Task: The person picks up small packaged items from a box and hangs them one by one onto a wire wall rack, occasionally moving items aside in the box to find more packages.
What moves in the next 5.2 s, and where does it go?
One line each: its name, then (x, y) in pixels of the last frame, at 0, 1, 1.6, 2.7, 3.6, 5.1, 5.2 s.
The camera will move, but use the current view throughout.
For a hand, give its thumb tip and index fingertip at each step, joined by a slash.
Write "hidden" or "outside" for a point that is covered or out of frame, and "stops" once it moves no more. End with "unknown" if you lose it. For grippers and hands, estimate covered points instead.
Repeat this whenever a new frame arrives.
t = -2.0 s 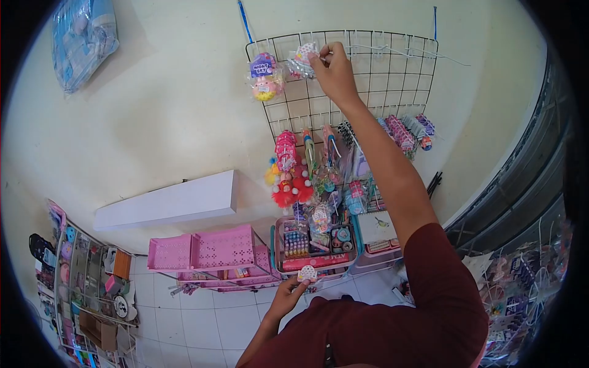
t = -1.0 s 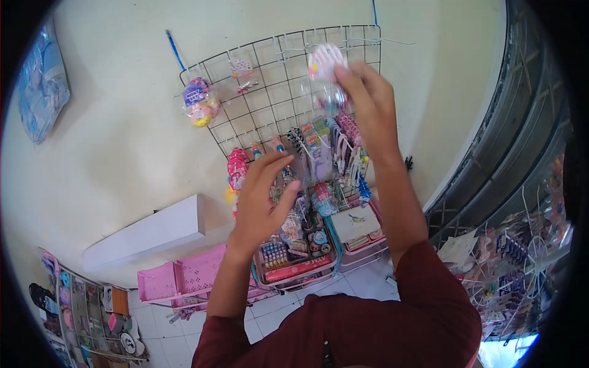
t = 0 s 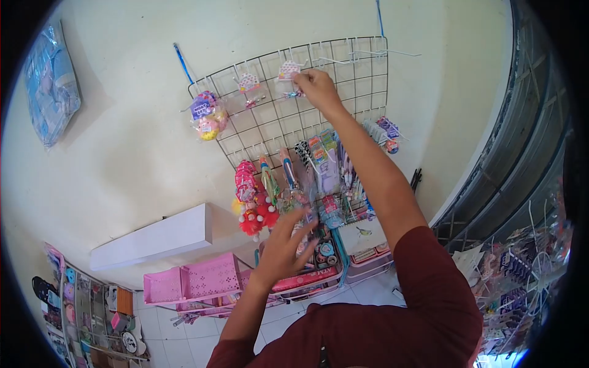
polka-dot header accessory packet: hidden hidden hidden outside outside (287, 293) (275, 292)
polka-dot header accessory packet: hidden hidden hidden hidden hidden (333, 253) (329, 192)
left hand: (314, 241)/(314, 222) (377, 353)/(384, 348) outside unknown
right hand: (292, 77)/(297, 84) (357, 367)/(363, 359) outside unknown

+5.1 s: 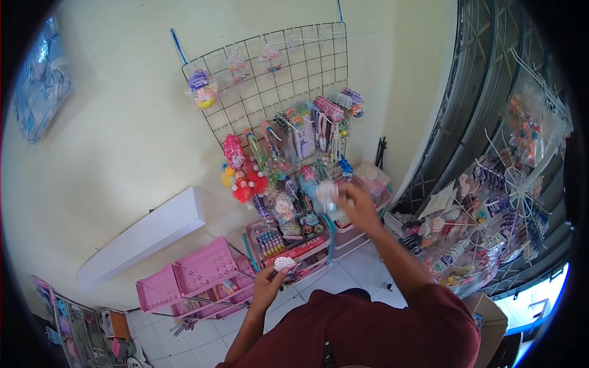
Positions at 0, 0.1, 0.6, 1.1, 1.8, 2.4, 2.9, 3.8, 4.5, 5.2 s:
polka-dot header accessory packet: (284, 266) (270, 267) (272, 260) (282, 243) (265, 200) (240, 61) (234, 66) (236, 71) stops
polka-dot header accessory packet: (328, 193) (317, 135) (298, 51) (276, 56) stops
left hand: (284, 270)/(287, 265) (271, 270)/(276, 265) (271, 261)/(274, 256) (282, 245)/(284, 242) (270, 228)/(272, 223) (276, 235)/(278, 232) (270, 243)/(273, 241) (306, 305)/(307, 304) (382, 309)/(380, 303) (456, 358)/(459, 357)
right hand: (334, 198)/(333, 191) (332, 138)/(327, 139) (305, 41)/(301, 52) (286, 50)/(288, 57) (270, 195)/(271, 197) (245, 52)/(247, 44) (239, 60)/(242, 54) (371, 302)/(372, 308) (394, 337)/(391, 337) outside/(468, 364)

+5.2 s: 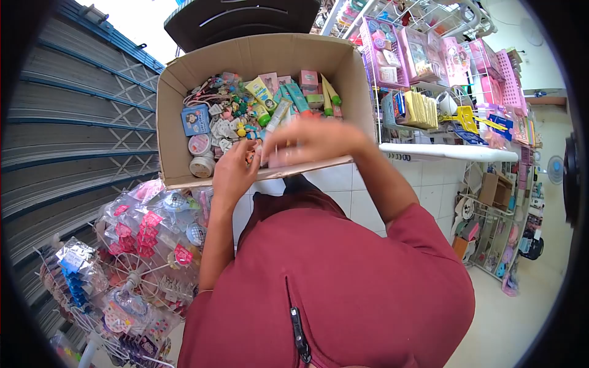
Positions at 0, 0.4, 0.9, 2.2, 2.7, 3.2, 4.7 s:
pink header accessory packet: hidden hidden (258, 148) (232, 222) (291, 331) (333, 346) (313, 364)
polka-dot header accessory packet: hidden hidden hidden (202, 200) (287, 366) outside outside
left hand: (259, 151)/(254, 143) (260, 151)/(253, 144) (261, 149)/(255, 141) (239, 228)/(231, 219) (296, 330)/(291, 327) (337, 348)/(330, 346) (320, 365)/(317, 363)
right hand: (277, 165)/(267, 160) (326, 128)/(319, 118) (274, 143)/(275, 134) (202, 193)/(193, 194) (284, 365)/outside outside outside

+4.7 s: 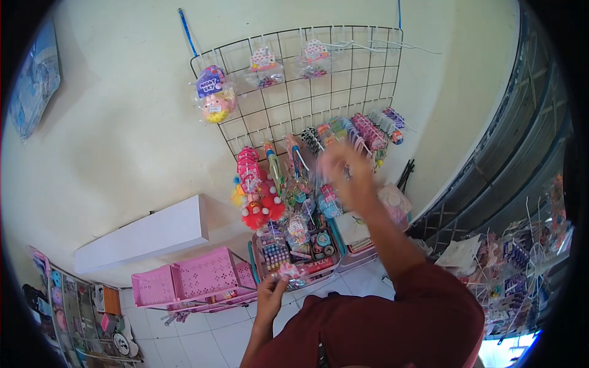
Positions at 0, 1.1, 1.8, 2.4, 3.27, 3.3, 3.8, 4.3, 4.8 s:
pink header accessory packet: (293, 273) (268, 66) stops
left hand: (286, 278)/(287, 275) (267, 271)/(272, 272) (263, 288)/(267, 287) (358, 335)/(365, 327) outside outside outside outside outside
right hand: (320, 166)/(323, 162) (282, 51)/(279, 72) (298, 105)/(308, 106) (379, 364)/(380, 358) outside outside outside outside outside

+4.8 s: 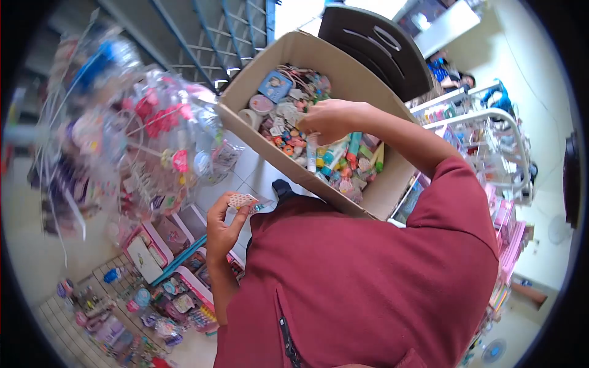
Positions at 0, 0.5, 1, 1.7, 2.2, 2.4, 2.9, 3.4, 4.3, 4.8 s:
polka-dot header accessory packet: (247, 202) (180, 297) (196, 351) (193, 343) outside outside hidden hidden hidden hidden
polka-dot header accessory packet: (304, 124) (169, 293) hidden hidden hidden hidden hidden hidden hidden hidden
left hand: (248, 209)/(248, 202) (184, 302)/(177, 297) (198, 354)/(194, 351) (194, 345)/(192, 342) outside/(184, 366) outside outside (197, 366)/(195, 365) (209, 294)/(201, 285) (273, 195)/(272, 176)
right hand: (315, 139)/(315, 134) (174, 291)/(167, 285) outside unknown

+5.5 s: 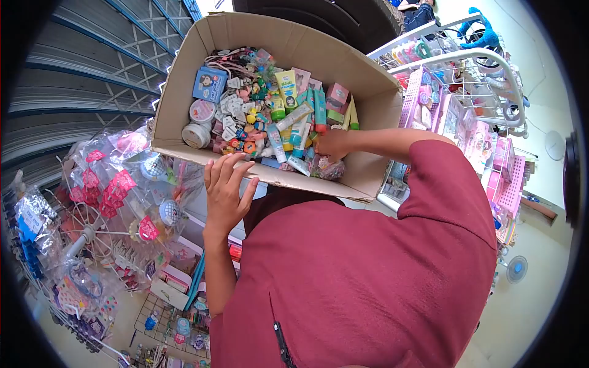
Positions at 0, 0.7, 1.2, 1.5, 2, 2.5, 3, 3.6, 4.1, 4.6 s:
pink header accessory packet: hidden (272, 137) (222, 138) (199, 217) (217, 338) (245, 355) (228, 351) (229, 350) outside outside
polka-dot header accessory packet: hidden (294, 134) (247, 141) (163, 209) outside hidden hidden outside outside outside
left hand: (254, 179)/(250, 164) (282, 138)/(278, 141) (223, 141)/(224, 149) (188, 227)/(198, 227) (218, 341)/(217, 337) (249, 358)/(246, 355) (233, 355)/(231, 352) (234, 353)/(232, 351) outside outside
right hand: (331, 161)/(327, 152) (304, 127)/(310, 130) (253, 139)/(265, 127) (183, 193)/(168, 178) outside unknown

